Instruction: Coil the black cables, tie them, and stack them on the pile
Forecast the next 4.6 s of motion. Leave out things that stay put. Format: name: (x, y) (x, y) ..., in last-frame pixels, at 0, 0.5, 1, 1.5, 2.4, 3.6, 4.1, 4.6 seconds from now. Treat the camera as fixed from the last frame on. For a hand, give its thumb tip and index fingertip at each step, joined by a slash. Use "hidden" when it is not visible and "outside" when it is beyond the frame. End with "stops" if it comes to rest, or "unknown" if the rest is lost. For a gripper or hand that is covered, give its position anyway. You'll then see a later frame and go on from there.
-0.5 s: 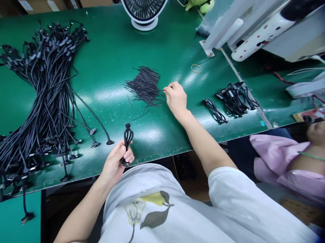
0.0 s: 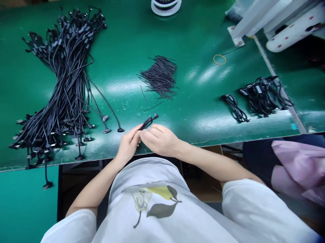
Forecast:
black cable with connectors: (145, 126) (136, 149) (141, 125) (136, 131) (138, 127) (144, 133) (149, 134) (148, 133)
black twist tie: (141, 131) (140, 130) (139, 129) (139, 128) (139, 131) (143, 133) (149, 135) hidden
left hand: (141, 132)/(144, 132) (146, 142)/(141, 147) (143, 129)/(144, 127) (135, 123)/(142, 122) (143, 136)/(142, 118) (146, 137)/(148, 136) (146, 141)/(147, 141) (147, 141)/(147, 137)
right hand: (143, 138)/(142, 136) (142, 144)/(148, 144) (146, 130)/(145, 133) (143, 126)/(144, 131) (142, 131)/(143, 137) (153, 122)/(147, 123) (159, 130)/(152, 128) (155, 126)/(154, 130)

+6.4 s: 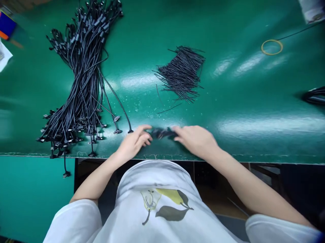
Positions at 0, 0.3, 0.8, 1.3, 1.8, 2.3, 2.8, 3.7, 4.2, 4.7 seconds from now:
black cable with connectors: (162, 134) (283, 102) (283, 110) stops
black cable with connectors: hidden hidden hidden (71, 97) (47, 80) (55, 80) (93, 64) (126, 122) (139, 134) (141, 136)
left hand: (147, 134)/(147, 130) (132, 134)/(135, 127) (117, 141)/(120, 131) (72, 102)/(74, 102) (46, 84)/(52, 85) (25, 139)/(36, 136) (87, 145)/(106, 145) (92, 127)/(99, 136) (137, 141)/(143, 142) (134, 132)/(136, 144)
right hand: (178, 136)/(177, 129) (292, 117)/(265, 108) (126, 115)/(122, 110) (124, 117)/(124, 117) (119, 117)/(116, 116) (69, 15)/(78, 31) (202, 123)/(174, 107) (201, 115)/(190, 111) (153, 154)/(152, 152) (154, 122)/(151, 131)

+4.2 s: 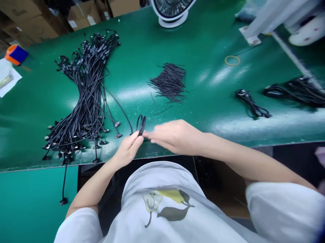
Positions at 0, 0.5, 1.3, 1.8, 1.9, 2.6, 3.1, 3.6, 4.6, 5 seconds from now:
black cable with connectors: (142, 128) (146, 128) (153, 142) (163, 135) (165, 131) (150, 124) (157, 123) (154, 125) (149, 137) (135, 131)
black twist tie: hidden hidden hidden hidden hidden (180, 88) (188, 84) (149, 129) (148, 126) (147, 124)
left hand: (140, 133)/(145, 136) (137, 127)/(139, 140) (162, 151)/(159, 152) (159, 138)/(163, 146) (160, 138)/(164, 145) (152, 133)/(151, 139) (156, 131)/(157, 131) (154, 129)/(155, 123) (153, 139)/(157, 137) (146, 129)/(153, 131)
right hand: (155, 141)/(153, 144) (152, 117)/(151, 127) (147, 119)/(146, 125) (157, 113)/(156, 119) (159, 113)/(159, 118) (181, 89)/(177, 92) (193, 83)/(192, 84) (155, 134)/(154, 137) (158, 136)/(159, 138) (148, 121)/(153, 127)

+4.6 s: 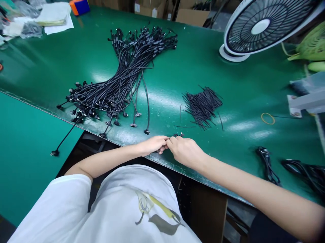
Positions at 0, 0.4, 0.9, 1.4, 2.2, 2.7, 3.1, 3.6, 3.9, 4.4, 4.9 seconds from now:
black cable with connectors: (172, 140) (171, 128) (172, 130) (168, 138) (272, 155) (276, 160) (280, 165) stops
black cable with connectors: hidden hidden hidden hidden hidden (118, 94) (120, 88) outside (179, 61) (172, 135) (150, 114)
black twist tie: (171, 130) (172, 128) (171, 133) (166, 140) hidden hidden hidden hidden hidden hidden hidden
left hand: (167, 144)/(172, 144) (169, 131)/(174, 137) (171, 145)/(171, 154) (170, 142)/(172, 141) (151, 122)/(152, 115) (119, 107)/(119, 107) (93, 112)/(97, 105) (71, 99)/(75, 105) (85, 117)/(90, 122) (155, 135)/(157, 142) (136, 104)/(139, 111)
right hand: (172, 144)/(171, 147) (176, 126)/(175, 134) (171, 131)/(172, 140) (169, 139)/(167, 148) (277, 162)/(281, 152) (231, 134)/(231, 130) (129, 79)/(127, 81) unknown

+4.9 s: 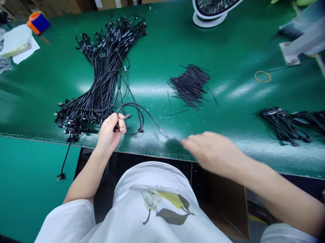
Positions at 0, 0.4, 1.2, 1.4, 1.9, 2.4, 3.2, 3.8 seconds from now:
black cable with connectors: (133, 117) (154, 131) (164, 136) (163, 134) (169, 142) (175, 135) (174, 147) (174, 144)
left hand: (116, 111)/(121, 117) (150, 135)/(154, 139) (163, 145)/(165, 139) (163, 144)/(167, 147) (168, 146)/(172, 154) (162, 144)/(161, 143) (174, 155)/(171, 156) (174, 151)/(173, 152)
right hand: (190, 146)/(186, 149) (161, 127)/(160, 130) (169, 117)/(159, 120) (180, 119)/(161, 120) (175, 113)/(165, 125) (190, 114)/(177, 123) (186, 125)/(175, 134) (184, 131)/(175, 137)

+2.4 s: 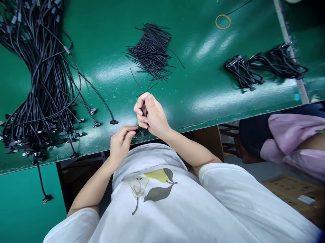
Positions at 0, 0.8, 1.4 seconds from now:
black cable with connectors: (143, 118) (144, 132) (145, 128)
left hand: (135, 131)/(136, 130) (147, 140)/(148, 140) (147, 135)/(148, 135)
right hand: (147, 92)/(140, 105) (144, 106)/(140, 119) (149, 113)/(144, 120)

